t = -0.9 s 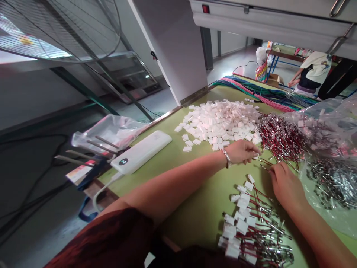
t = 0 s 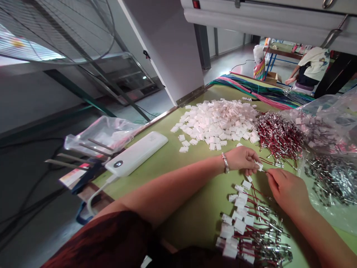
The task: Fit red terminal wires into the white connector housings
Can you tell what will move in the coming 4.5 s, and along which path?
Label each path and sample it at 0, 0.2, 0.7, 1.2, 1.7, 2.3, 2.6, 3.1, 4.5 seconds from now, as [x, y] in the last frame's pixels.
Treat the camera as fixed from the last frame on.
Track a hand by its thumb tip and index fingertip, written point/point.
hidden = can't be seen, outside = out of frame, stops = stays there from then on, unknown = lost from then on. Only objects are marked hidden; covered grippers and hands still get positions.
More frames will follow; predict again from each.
white connector housing: [259, 166] [259, 172] [248, 188] stops
white connector housing: hidden hidden hidden [244, 149] [254, 156] [258, 159] [259, 162] [246, 198] hidden
red terminal wire: [266, 171] [263, 175] [256, 183] [256, 183] [256, 183] [256, 183] [256, 183] hidden hidden
red terminal wire: hidden hidden hidden hidden [261, 164] [261, 165] [263, 167] [257, 201] hidden
left hand: [262, 171]/[261, 167] [264, 175]/[261, 171] [243, 140]/[240, 141] [244, 154]/[246, 149] [256, 153]/[260, 150] [259, 158]/[260, 155] [262, 164]/[260, 162] [243, 130]/[241, 135] [259, 155]/[259, 155]
right hand: [269, 175]/[267, 177] [265, 177]/[264, 183] [263, 176]/[263, 184] [266, 163]/[264, 165] [263, 167]/[264, 175] [261, 168]/[265, 177] [260, 167]/[263, 176] [256, 182]/[260, 191] [268, 165]/[265, 165]

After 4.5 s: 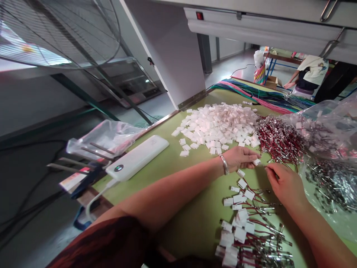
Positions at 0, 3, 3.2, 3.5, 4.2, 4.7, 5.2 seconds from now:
right hand: [269, 169]/[266, 170] [305, 179]/[299, 182] [321, 183]/[315, 185] [320, 188]/[319, 194] [296, 182]/[288, 173] [293, 182]/[291, 188] [313, 185]/[313, 185]

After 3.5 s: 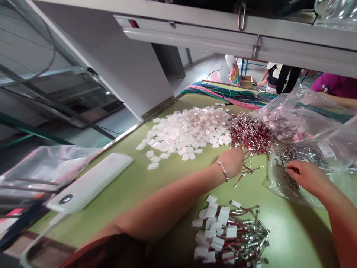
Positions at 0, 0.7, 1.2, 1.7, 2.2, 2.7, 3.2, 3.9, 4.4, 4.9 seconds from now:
red terminal wire: hidden hidden hidden hidden [252, 159] [252, 163] [252, 169] [237, 179] stops
small metal sleeve: hidden hidden hidden hidden [268, 162] [260, 163] [260, 170] [248, 186] [245, 184] [245, 184]
left hand: [243, 162]/[242, 163] [258, 154]/[259, 151] [258, 166]/[274, 159] [251, 148]/[252, 154] [258, 162]/[258, 166] [260, 167]/[260, 172] [258, 170]/[258, 173] [243, 174]/[244, 162] [253, 165]/[250, 163] [252, 155]/[250, 156]
right hand: [287, 169]/[288, 175] [262, 169]/[257, 163] [261, 169]/[261, 176] [283, 168]/[284, 168] [272, 162]/[272, 164] [265, 165]/[264, 167] [264, 170]/[265, 176] [255, 190]/[255, 193] [289, 173]/[285, 172] [279, 169]/[285, 174]

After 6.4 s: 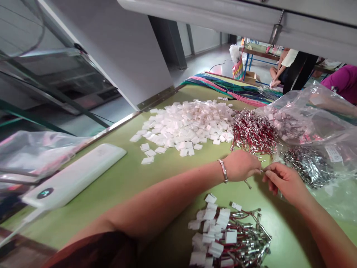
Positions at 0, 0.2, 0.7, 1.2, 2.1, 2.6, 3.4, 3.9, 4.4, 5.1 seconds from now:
red terminal wire: [261, 170] [250, 182] [234, 190] [236, 190] [236, 190] [236, 190] [236, 190] hidden hidden hidden
red terminal wire: hidden hidden hidden hidden [261, 162] [261, 169] [232, 180] [237, 186] stops
red terminal wire: hidden hidden hidden hidden hidden hidden hidden hidden [252, 149] [258, 159]
small metal sleeve: [264, 171] [252, 183] [252, 184] [252, 185] [252, 185] [252, 185] hidden hidden hidden hidden
small metal sleeve: hidden hidden hidden hidden [271, 162] [265, 169] [245, 188] hidden hidden hidden
left hand: [259, 172]/[255, 171] [248, 180]/[244, 176] [259, 185]/[247, 178] [257, 154]/[257, 158] [263, 164]/[261, 170] [259, 169]/[258, 171] [242, 168]/[235, 160] [237, 168]/[238, 167] [250, 150]/[253, 151] [258, 161]/[254, 168]
right hand: [266, 171]/[265, 177] [270, 163]/[266, 161] [268, 166]/[266, 167] [283, 161]/[281, 161] [274, 166]/[272, 167] [268, 171]/[269, 179] [250, 191]/[246, 187] [248, 196]/[246, 193] [261, 180]/[258, 177] [287, 165]/[286, 168]

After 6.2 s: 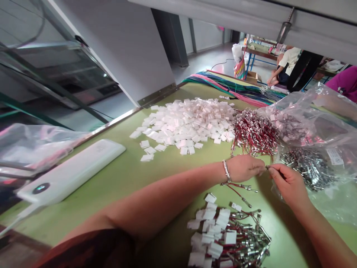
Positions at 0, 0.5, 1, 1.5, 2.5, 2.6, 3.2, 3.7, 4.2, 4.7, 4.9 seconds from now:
red terminal wire: [265, 167] [263, 178] [242, 180] [242, 180] [242, 180] [242, 180] hidden hidden hidden hidden hidden
red terminal wire: hidden hidden hidden [252, 146] [264, 167] [263, 167] [265, 168] [240, 182] stops
small metal sleeve: [268, 167] [265, 178] [254, 186] [254, 186] [254, 186] [254, 186] hidden hidden hidden hidden hidden
left hand: [262, 169]/[259, 176] [258, 177]/[255, 180] [250, 169]/[247, 169] [256, 147]/[254, 151] [264, 167]/[264, 172] [264, 167]/[263, 172] [263, 168]/[262, 173] [249, 164]/[248, 162] [255, 151]/[257, 155] [259, 157]/[258, 162] [261, 161]/[260, 165]
right hand: [270, 169]/[267, 172] [266, 177]/[268, 188] [278, 169]/[272, 170] [284, 166]/[283, 167] [273, 173]/[268, 169] [272, 173]/[267, 169] [269, 171]/[267, 173] [265, 176]/[260, 168] [288, 165]/[287, 166] [286, 171]/[285, 173] [287, 165]/[286, 167]

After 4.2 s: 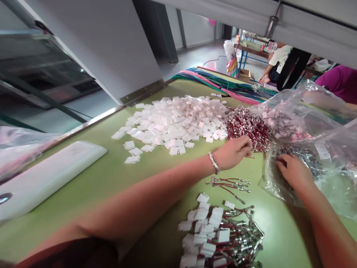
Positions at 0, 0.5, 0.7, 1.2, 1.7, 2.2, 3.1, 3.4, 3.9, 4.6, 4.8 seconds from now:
red terminal wire: [249, 150] [251, 153] [254, 155] [257, 164] [236, 176] [231, 179] hidden hidden hidden hidden hidden
red terminal wire: hidden hidden hidden hidden hidden [243, 142] [258, 164] [256, 174] [238, 180] [233, 178] hidden
small metal sleeve: hidden hidden [279, 160] [261, 165] [246, 177] hidden hidden hidden hidden hidden hidden
small metal sleeve: hidden hidden hidden hidden hidden hidden [261, 164] [258, 174] hidden hidden hidden
left hand: [248, 148]/[249, 152] [252, 155]/[251, 159] [254, 158]/[253, 162] [255, 164]/[254, 169] [252, 159]/[250, 160] [249, 144]/[248, 147] [256, 163]/[255, 169] [250, 173]/[251, 175] [244, 176]/[236, 177] [249, 162]/[245, 164] [257, 154]/[260, 151]
right hand: [280, 161]/[280, 162] [278, 167]/[278, 169] [279, 162]/[278, 163] [262, 169]/[258, 170] [250, 179]/[246, 181] [275, 160]/[274, 161] [264, 167]/[259, 168] [260, 174]/[263, 185] [274, 159]/[271, 160] [269, 153]/[266, 152] [261, 155]/[260, 159]

